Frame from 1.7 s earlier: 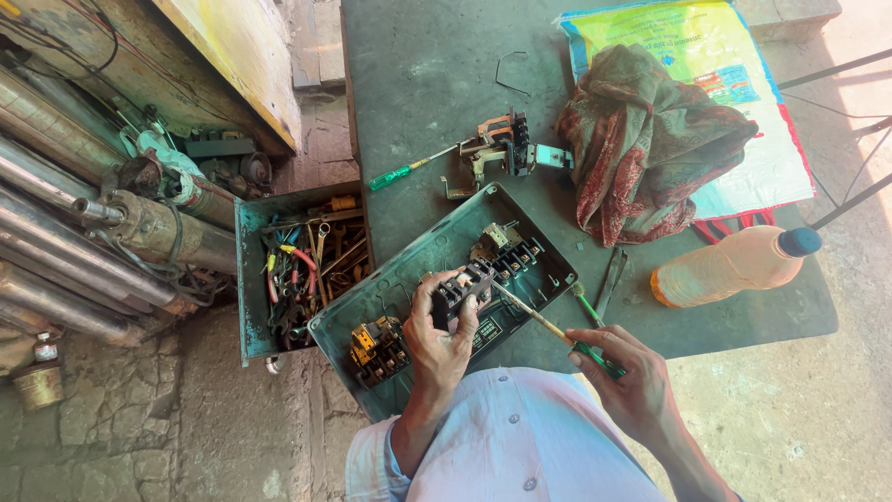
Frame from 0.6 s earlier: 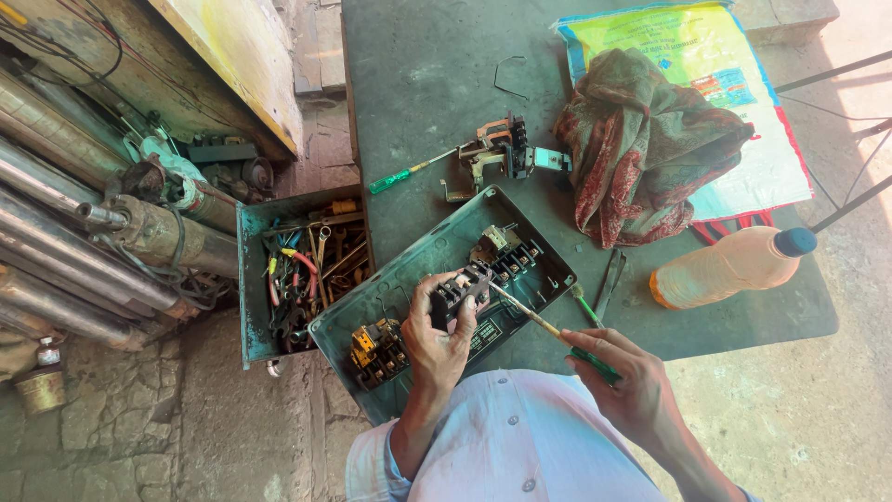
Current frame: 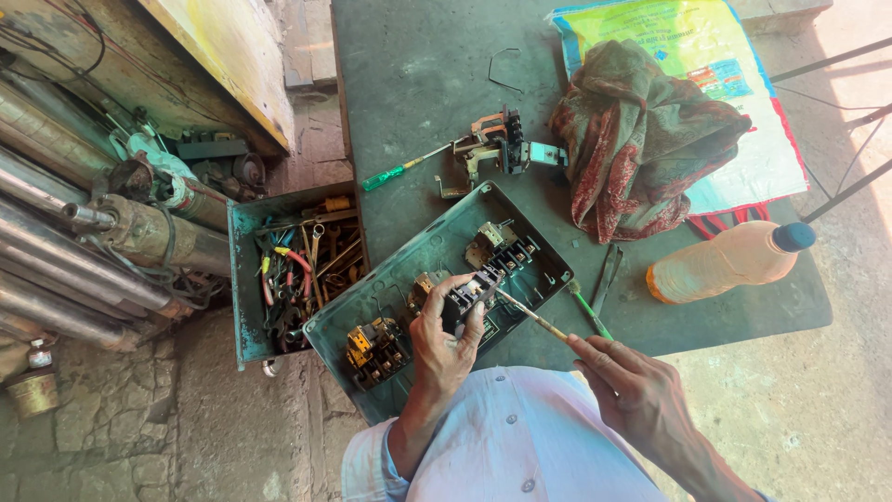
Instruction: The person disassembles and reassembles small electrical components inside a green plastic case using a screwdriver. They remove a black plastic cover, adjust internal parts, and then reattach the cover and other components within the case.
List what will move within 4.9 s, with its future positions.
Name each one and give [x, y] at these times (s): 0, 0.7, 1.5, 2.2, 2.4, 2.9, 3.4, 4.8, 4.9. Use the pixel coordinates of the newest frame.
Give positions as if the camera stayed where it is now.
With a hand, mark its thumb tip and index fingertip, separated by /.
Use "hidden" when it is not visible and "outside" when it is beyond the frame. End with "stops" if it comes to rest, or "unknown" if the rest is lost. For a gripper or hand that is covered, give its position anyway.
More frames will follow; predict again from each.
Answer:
large green-handled screwdriver: [557, 332] [556, 335] [606, 287] [596, 280] stops
black plastic terminal block: [468, 297] [469, 301] [462, 303] [489, 328] [490, 323] [496, 328] [507, 330] [545, 319] [552, 320]
left hand: [483, 302]/[469, 279] [487, 305]/[473, 280] [472, 305]/[457, 283] [493, 327]/[482, 300] [499, 332]/[484, 305] [513, 337]/[494, 303] [523, 356]/[507, 309] [523, 352]/[498, 297] [520, 348]/[496, 298]
right hand: [577, 370]/[568, 338] [578, 372]/[572, 339] [613, 312]/[615, 294] [559, 304]/[557, 282] [534, 318]/[525, 290] [524, 331]/[509, 315] [514, 363]/[507, 295] [567, 330]/[540, 298] [571, 328]/[550, 301]

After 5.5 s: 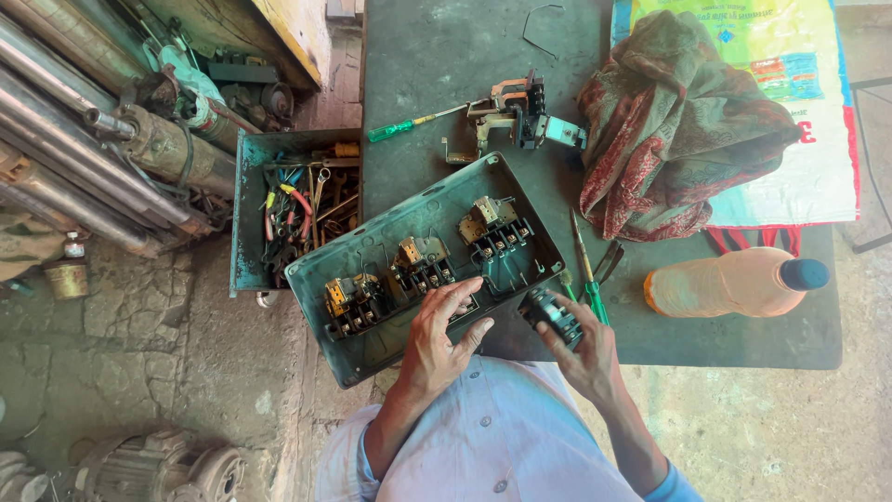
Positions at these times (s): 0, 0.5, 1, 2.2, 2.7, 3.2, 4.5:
black plastic terminal block: [552, 317] [543, 315] [544, 313] [559, 318] [559, 318] [559, 318] [553, 266]
green plastic case: [424, 269] [424, 269] [424, 269] [420, 273] [430, 284] [395, 299] [414, 289]
left hand: [491, 320]/[479, 279] [488, 318]/[471, 277] [484, 320]/[473, 283] [375, 245]/[389, 222] [371, 267]/[383, 243] [341, 303]/[336, 283] [378, 222]/[348, 173]
right hand: [540, 329]/[547, 296] [541, 335]/[534, 301] [540, 338]/[542, 294] [451, 333]/[499, 300] [470, 345]/[508, 307] [462, 344]/[491, 294] [538, 275]/[569, 257]

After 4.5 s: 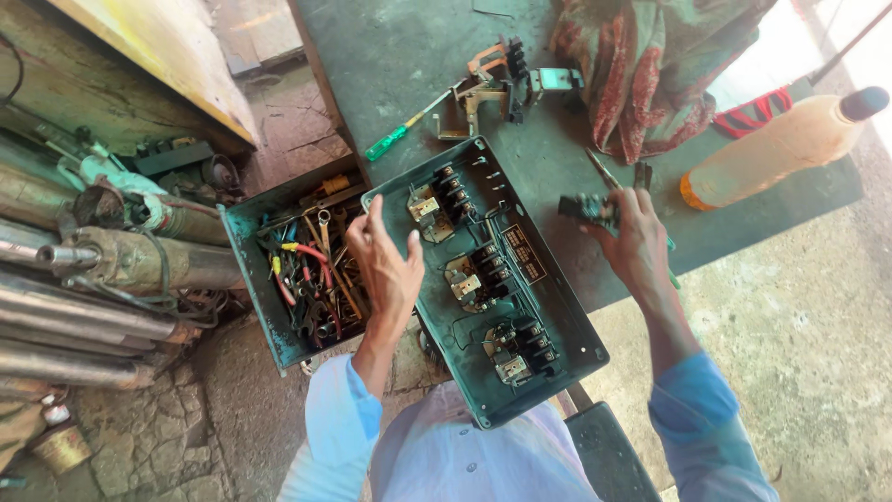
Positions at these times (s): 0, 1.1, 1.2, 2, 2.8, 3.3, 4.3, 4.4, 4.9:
black plastic terminal block: [588, 212] [587, 183] stops
green plastic case: [485, 282] [523, 274] [528, 280] [541, 271] [543, 268] [536, 265] [527, 276] stops
metal bracket with narrow black contact bar: [475, 109] [475, 109] [475, 109] [475, 109] [475, 109] [475, 109] [480, 106] [477, 111] [479, 150]
left hand: [412, 233]/[370, 195] [389, 252]/[385, 260] [392, 265]/[389, 273] [411, 295]/[406, 303] [487, 225]/[482, 212] [485, 229]/[480, 209] [474, 106]/[471, 92] [470, 108]/[465, 95] [491, 56]/[488, 36]
right hand: [586, 225]/[612, 195] [653, 265]/[669, 240] [656, 259]/[671, 235] [656, 213]/[670, 202] [674, 237]/[677, 229] stops

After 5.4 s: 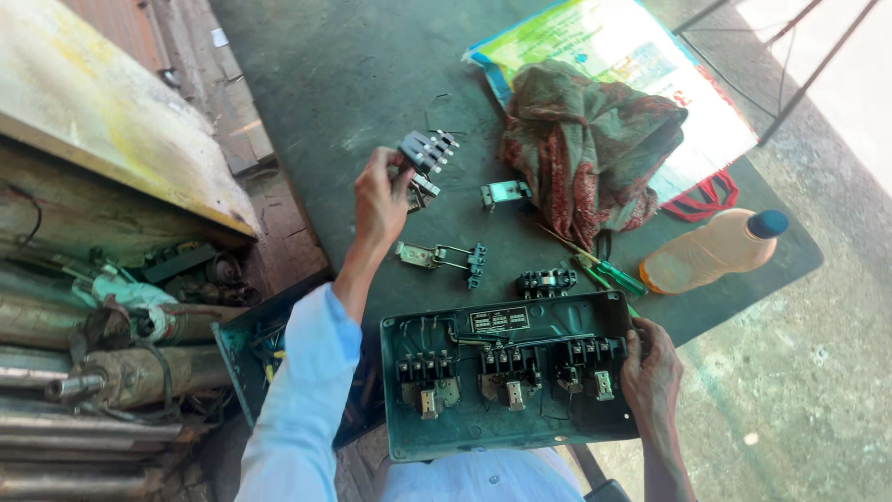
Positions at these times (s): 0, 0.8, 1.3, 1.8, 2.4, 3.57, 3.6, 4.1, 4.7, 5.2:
copper-toned bracket with black pronged block: [424, 160] [462, 397] [464, 417] [463, 405] [434, 412] [434, 411] [434, 411] [436, 411] [442, 413] [444, 412]
left hand: [410, 174]/[403, 166] [445, 425]/[434, 403] [441, 462]/[418, 450] [453, 451]/[431, 411] [419, 447]/[425, 427] [403, 447]/[434, 431] [403, 447]/[434, 431] [404, 447]/[435, 430] [408, 439]/[441, 430] [409, 436]/[442, 430]
right hand: [635, 333]/[638, 320] [483, 430]/[471, 390] [477, 440]/[462, 404] [469, 435]/[448, 402] [467, 423]/[448, 399] [436, 427]/[431, 389] [436, 427]/[431, 389] [439, 426]/[438, 387] stops

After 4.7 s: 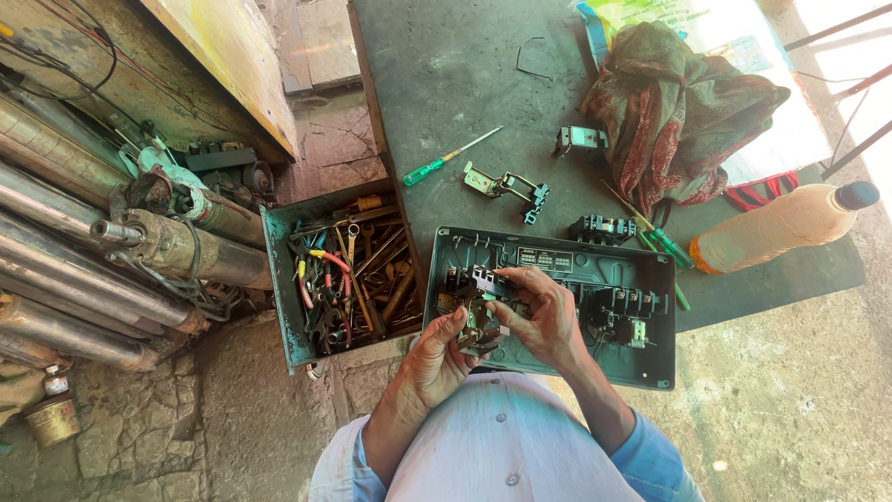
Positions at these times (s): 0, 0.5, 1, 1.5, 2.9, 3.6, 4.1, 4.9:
copper-toned bracket with black pronged block: [482, 307] [484, 306] [483, 306] [494, 324] [455, 307] [448, 314] [452, 320] [463, 318]
left hand: [456, 309]/[484, 313] [456, 308]/[485, 314] [460, 311]/[486, 310] [492, 368]/[477, 306] [448, 333]/[444, 304] [457, 342]/[439, 310] [473, 352]/[450, 300] [448, 353]/[460, 291]
right hand: [490, 308]/[496, 274] [490, 308]/[498, 273] [491, 311]/[497, 278] [510, 318]/[497, 288] [452, 357]/[455, 277] [463, 370]/[457, 309] [464, 357]/[460, 301] [461, 354]/[474, 292]

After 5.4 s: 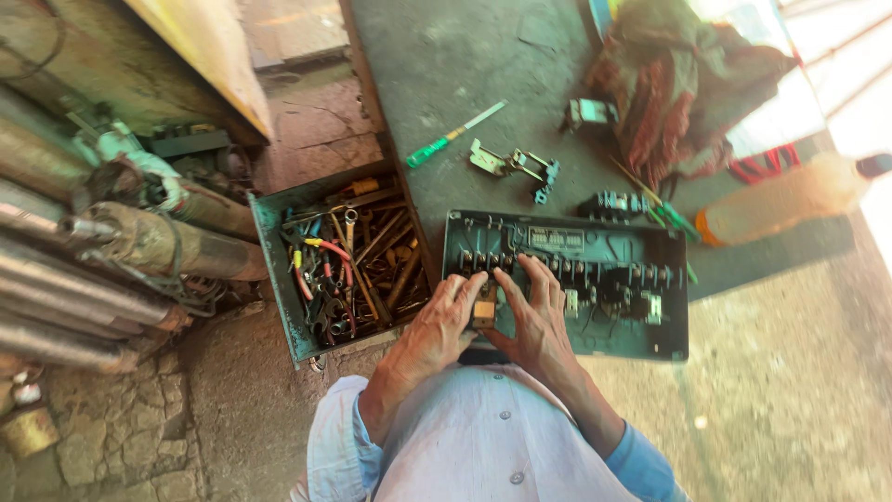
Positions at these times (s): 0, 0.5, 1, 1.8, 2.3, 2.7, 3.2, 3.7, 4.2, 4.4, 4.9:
large green-handled screwdriver: [658, 201] [658, 201] [650, 194] [678, 174] [648, 229] [541, 284] [521, 285] [514, 282] [491, 279] stops
right hand: [487, 333]/[497, 271] [513, 273]/[516, 234] [670, 201]/[667, 192] [679, 191]/[690, 182] [693, 240]/[724, 222] [560, 278]/[579, 255] [532, 286]/[549, 258] [524, 287]/[537, 257] [499, 296]/[486, 245] [501, 289]/[491, 236] [498, 287]/[490, 234]

